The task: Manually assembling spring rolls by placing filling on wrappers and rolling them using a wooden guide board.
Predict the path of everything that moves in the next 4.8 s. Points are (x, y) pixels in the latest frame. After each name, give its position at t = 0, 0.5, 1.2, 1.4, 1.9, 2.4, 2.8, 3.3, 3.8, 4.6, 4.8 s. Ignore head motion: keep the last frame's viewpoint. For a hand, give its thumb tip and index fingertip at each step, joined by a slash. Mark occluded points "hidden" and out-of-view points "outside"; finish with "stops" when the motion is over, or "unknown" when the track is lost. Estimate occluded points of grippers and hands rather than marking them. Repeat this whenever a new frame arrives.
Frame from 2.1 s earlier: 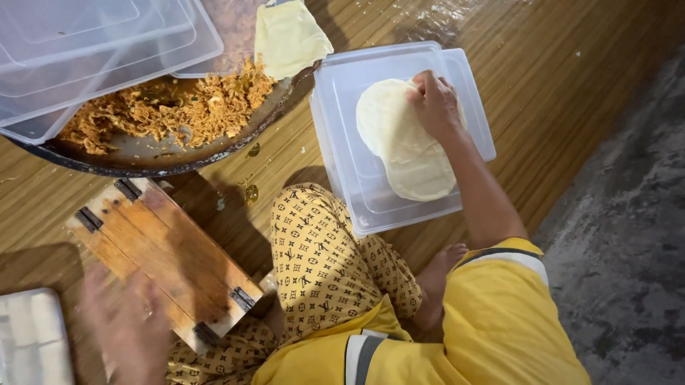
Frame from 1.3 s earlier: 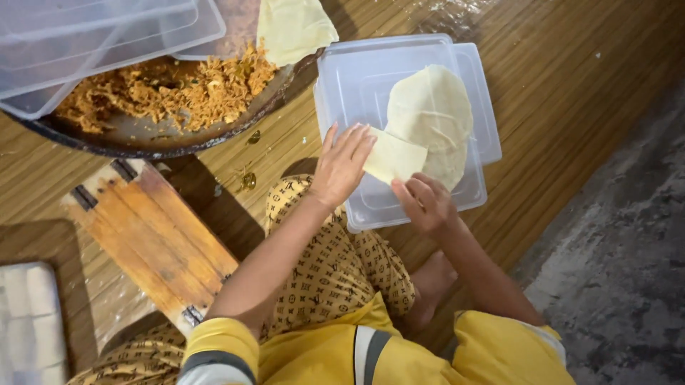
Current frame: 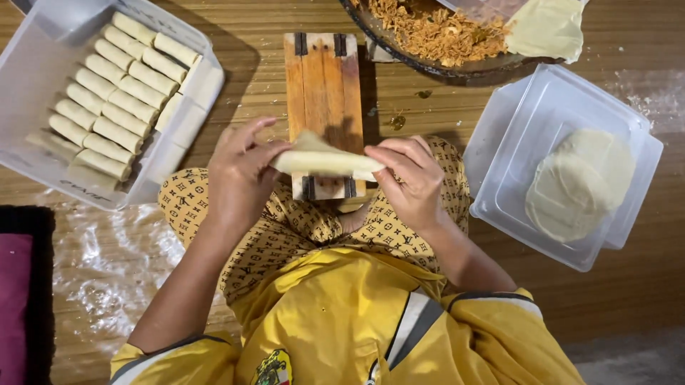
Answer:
pale spring roll wrapper: (326, 160) (318, 85) (313, 77) (314, 93) (316, 130) (318, 124) (320, 124) (320, 127) stops
pinch of orange shredded filling: hidden hidden hidden hidden hidden hidden hidden (395, 29) (345, 77) (312, 150) (309, 150)
left hand: (276, 146)/(283, 145) (282, 91)/(287, 73) (295, 110)/(295, 109) (295, 127)/(297, 120) (302, 173)/(305, 158) (329, 185)/(306, 154) (323, 178)/(302, 148) (322, 181)/(301, 151) (312, 177)/(291, 154) (304, 164)/(304, 157) (304, 163)/(304, 160)
right hand: (371, 158)/(368, 151) (348, 81)/(344, 75) (342, 99)/(339, 96) (349, 118)/(346, 116) (347, 158)/(348, 158) (413, 21)/(402, 13) (392, 24)/(395, 30) (407, 40)/(393, 40) (354, 76)/(346, 65) (330, 156)/(326, 148) (316, 158)/(318, 152)

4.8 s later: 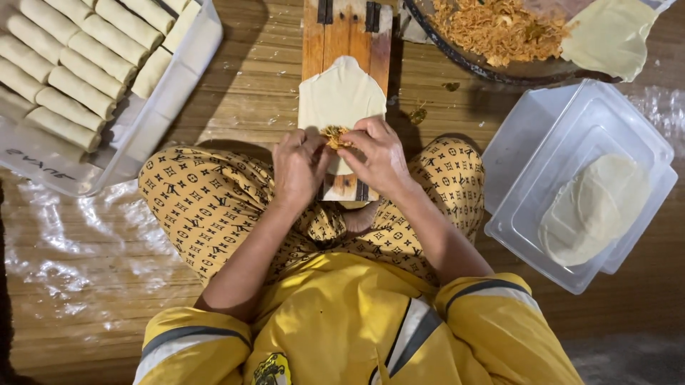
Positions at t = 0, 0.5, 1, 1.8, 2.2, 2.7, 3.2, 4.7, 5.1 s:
pinch of orange shredded filling: (335, 137) (337, 139) (333, 142) (343, 146) stops
left hand: (326, 152)/(327, 147) (328, 148)/(331, 149) (320, 147)/(324, 143) (323, 150)/(325, 133) (331, 159)/(332, 133) (336, 161)/(337, 140) (324, 154)/(329, 140) (334, 178)/(335, 176) (337, 169)/(341, 166)
right hand: (341, 147)/(345, 141) (347, 150)/(343, 139) (336, 138)/(340, 130) (364, 144)/(361, 139) (369, 149)/(367, 134) (348, 159)/(346, 133) (374, 155)/(374, 142) (377, 143)/(372, 136) (362, 160)/(364, 150)

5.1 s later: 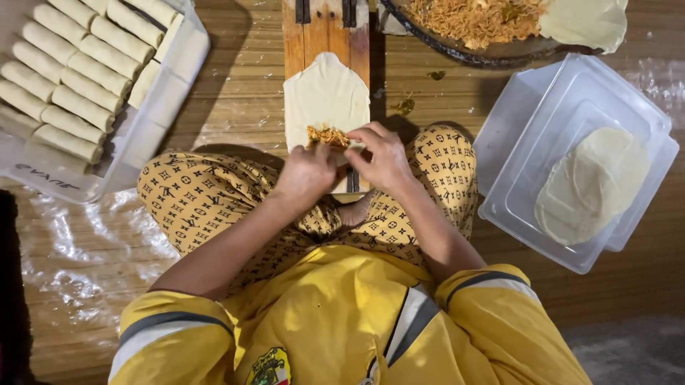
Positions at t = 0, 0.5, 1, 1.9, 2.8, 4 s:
pale spring roll wrapper: (326, 104) (328, 99) (328, 98) (326, 99) (311, 91) (313, 99)
left hand: (323, 161)/(327, 158) (316, 148)/(315, 140) (313, 127)/(306, 119) (354, 168)/(351, 135) (323, 157)/(338, 123) (283, 132)/(278, 137)
right hand: (348, 151)/(349, 140) (346, 138)/(346, 136) (347, 127)/(350, 113) (366, 133)/(376, 110) (332, 185)/(354, 145) (302, 139)/(304, 139)

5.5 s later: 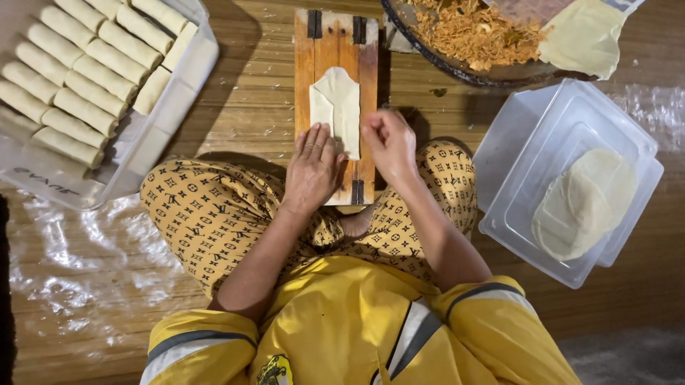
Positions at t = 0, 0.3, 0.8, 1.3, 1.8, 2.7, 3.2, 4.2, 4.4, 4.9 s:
pale spring roll wrapper: (335, 112) (336, 111) (340, 109) (340, 98) (342, 100) (345, 73) (352, 42) (335, 135) (336, 138) (315, 123)
left hand: (344, 154)/(332, 138) (348, 157)/(335, 128) (331, 152)/(332, 141) (329, 125)/(327, 121) (322, 101)/(316, 96) (336, 89)/(338, 60) (343, 46)/(340, 35) (325, 145)/(314, 129) (325, 144)/(317, 129) (291, 125)/(294, 127)
right hand: (365, 128)/(369, 120) (353, 165)/(356, 152) (353, 151)/(353, 145) (352, 124)/(352, 121) (359, 107)/(360, 103) (352, 80)/(356, 66) (361, 34)/(355, 28) (334, 148)/(337, 121) (335, 143)/(336, 126) (314, 138)/(321, 109)

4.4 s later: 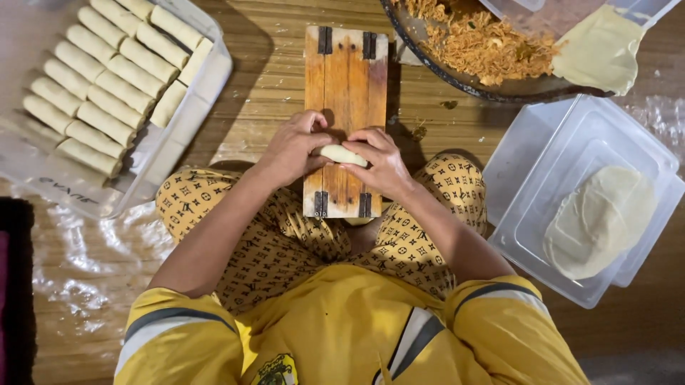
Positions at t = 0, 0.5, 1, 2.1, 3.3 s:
pale spring roll wrapper: (342, 155) (321, 143) (259, 165) (143, 124) hidden
left hand: (331, 161)/(324, 147) (296, 145)/(300, 146) (254, 156)/(243, 139) (131, 127)/(134, 130) (418, 232)/(429, 220)
right hand: (341, 161)/(342, 144) (320, 156)/(327, 129) (261, 180)/(262, 157) (284, 184)/(277, 160) (623, 198)/(629, 186)

